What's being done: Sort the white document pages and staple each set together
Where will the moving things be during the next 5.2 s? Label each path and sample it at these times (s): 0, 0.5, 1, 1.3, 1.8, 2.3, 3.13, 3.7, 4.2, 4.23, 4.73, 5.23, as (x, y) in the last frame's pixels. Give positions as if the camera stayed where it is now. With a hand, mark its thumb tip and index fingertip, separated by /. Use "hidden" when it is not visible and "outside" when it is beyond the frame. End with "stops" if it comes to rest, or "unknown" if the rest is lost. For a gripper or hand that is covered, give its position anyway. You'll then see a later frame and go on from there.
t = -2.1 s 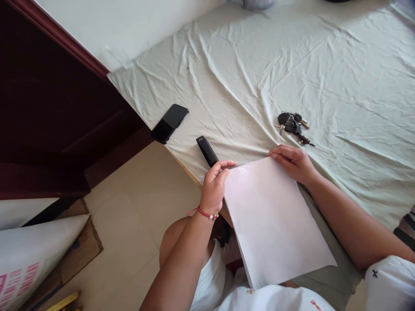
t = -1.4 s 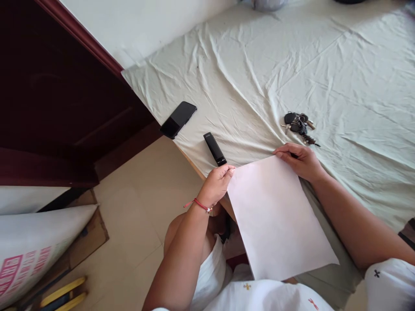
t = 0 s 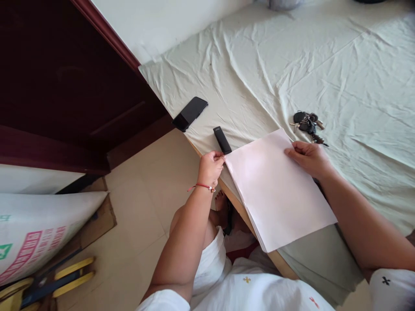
stack of white document pages: (278, 190) (277, 189) (278, 190) (279, 192) (279, 191) (280, 192) (286, 192) (286, 193) (291, 185) (288, 182) (283, 169) (277, 170)
right hand: (282, 151)/(289, 157) (283, 148)/(291, 157) (284, 147)/(297, 157) (284, 147)/(297, 157) (284, 148)/(296, 157) (286, 148)/(297, 157) (285, 148)/(300, 157) (285, 148)/(300, 157) (299, 141)/(299, 146) (299, 140)/(300, 145) (305, 136)/(305, 141) (297, 146)/(296, 137)

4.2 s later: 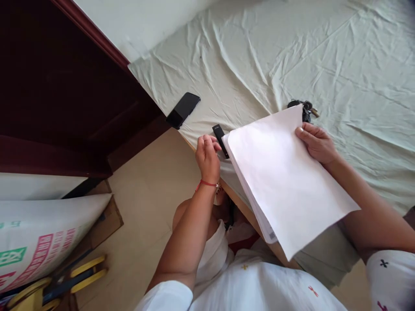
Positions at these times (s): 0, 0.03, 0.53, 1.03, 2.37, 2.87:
stack of white document pages: (286, 175) (284, 173) (278, 160) (271, 162) (267, 162) (266, 157)
right hand: (292, 131)/(293, 136) (292, 130)/(294, 135) (298, 125)/(299, 130) (290, 136)/(290, 127) (305, 124)/(305, 125) (292, 130)/(295, 121)

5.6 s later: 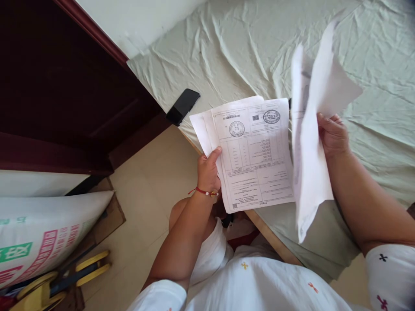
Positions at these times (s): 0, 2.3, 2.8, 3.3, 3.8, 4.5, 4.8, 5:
stack of white document pages: (259, 155) (265, 156) (270, 149) (271, 149) stops
left hand: (225, 145)/(222, 141) (231, 144)/(235, 143) (226, 145)/(230, 145) (229, 147)/(230, 148) (233, 149)/(235, 150) (232, 146)/(238, 147) (233, 147)/(240, 147) (234, 147)/(242, 148)

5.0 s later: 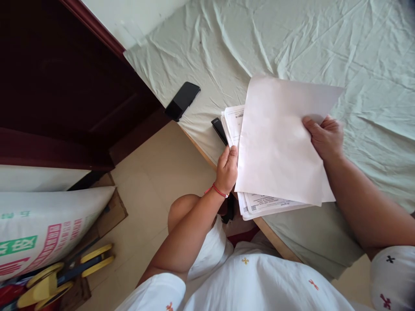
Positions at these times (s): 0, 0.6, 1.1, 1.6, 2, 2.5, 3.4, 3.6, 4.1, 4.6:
stack of white document pages: (278, 146) (269, 149) (272, 146) (269, 147) (269, 150) (269, 159) (261, 120) (272, 85) (307, 184) (275, 176)
left hand: (236, 145)/(244, 145) (233, 142)/(240, 147) (235, 143)/(241, 150) (232, 143)/(240, 149) (229, 146)/(232, 146) (231, 143)/(238, 146) (217, 131)/(225, 115) (233, 135)/(224, 110) (247, 154)/(249, 133) (238, 145)/(239, 131)
right hand: (300, 119)/(303, 122) (290, 128)/(296, 122) (291, 128)/(295, 123) (290, 127)/(295, 124) (298, 123)/(303, 129) (291, 129)/(296, 131) (287, 139)/(287, 134) (293, 128)/(297, 124) unknown

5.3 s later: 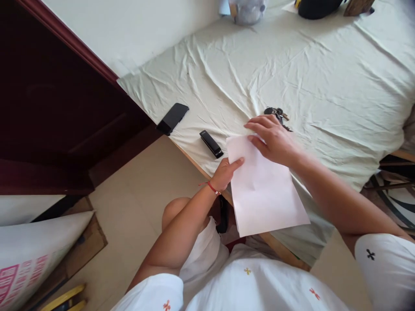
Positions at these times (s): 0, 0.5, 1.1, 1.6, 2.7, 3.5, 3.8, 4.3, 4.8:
stack of white document pages: (263, 186) (268, 188) (263, 196) (263, 197) (260, 185) (249, 180) (247, 177) (240, 153) (253, 90)
left hand: (247, 157)/(248, 158) (245, 150)/(251, 154) (234, 147)/(237, 147) (232, 147)/(234, 150) (220, 146)/(218, 151) (227, 160)/(225, 160) (222, 158)/(221, 163) (207, 149)/(209, 156) (214, 144)/(218, 143)
right hand: (251, 135)/(243, 129) (233, 141)/(235, 147) (237, 143)/(241, 151) (240, 148)/(239, 154) (263, 142)/(263, 145) (271, 140)/(274, 149) (268, 139)/(270, 147) (258, 150)/(259, 151) (282, 129)/(281, 124)

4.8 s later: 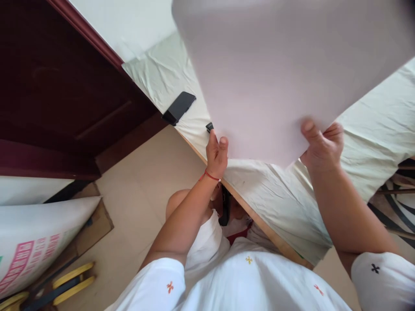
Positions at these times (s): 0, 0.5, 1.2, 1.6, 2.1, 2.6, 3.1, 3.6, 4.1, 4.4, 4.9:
stack of white document pages: (272, 78) (270, 105) (269, 156) (259, 176) (259, 191) (262, 192) (271, 183) (272, 169) (273, 155) stops
left hand: (224, 137)/(227, 136) (225, 140)/(226, 150) (242, 158)/(245, 155) (237, 152)/(235, 153) (232, 152)/(230, 142) (227, 146)/(231, 144) (231, 148)/(230, 151) (225, 149)/(221, 147) (222, 146)/(218, 128) (222, 146)/(227, 132) (224, 138)/(226, 130)
right hand: (302, 123)/(299, 118) (291, 130)/(286, 127) (291, 150)/(287, 157) (282, 160)/(275, 159) (276, 160)/(272, 163) (277, 156)/(277, 161) (271, 139)/(280, 145) (269, 127)/(276, 131) (265, 114)/(269, 117) (268, 112)/(270, 117) (269, 115)/(271, 119)

